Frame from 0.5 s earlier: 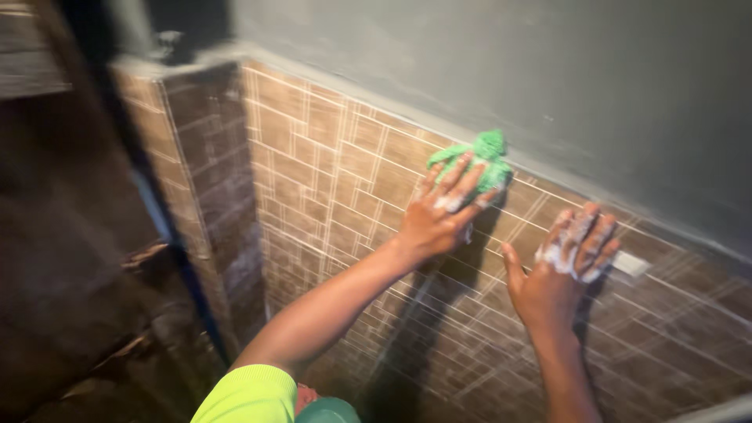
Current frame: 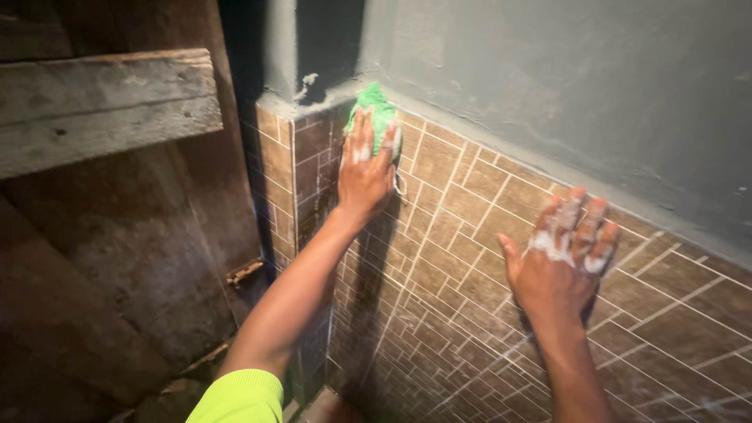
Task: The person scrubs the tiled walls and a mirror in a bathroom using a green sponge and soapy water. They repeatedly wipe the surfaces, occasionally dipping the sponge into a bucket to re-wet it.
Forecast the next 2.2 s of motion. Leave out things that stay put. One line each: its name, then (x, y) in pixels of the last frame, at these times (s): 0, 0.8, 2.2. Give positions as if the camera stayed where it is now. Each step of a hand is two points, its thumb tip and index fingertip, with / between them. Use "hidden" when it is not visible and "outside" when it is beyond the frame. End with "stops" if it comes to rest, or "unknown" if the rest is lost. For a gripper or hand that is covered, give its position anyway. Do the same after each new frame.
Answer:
green scrubbing sponge: (372, 115) (358, 108) (352, 250)
left hand: (389, 161)/(397, 122) (363, 149)/(370, 119) (358, 278)/(363, 254)
right hand: (503, 237)/(558, 192) (391, 218)/(397, 173) (426, 300)/(429, 257)

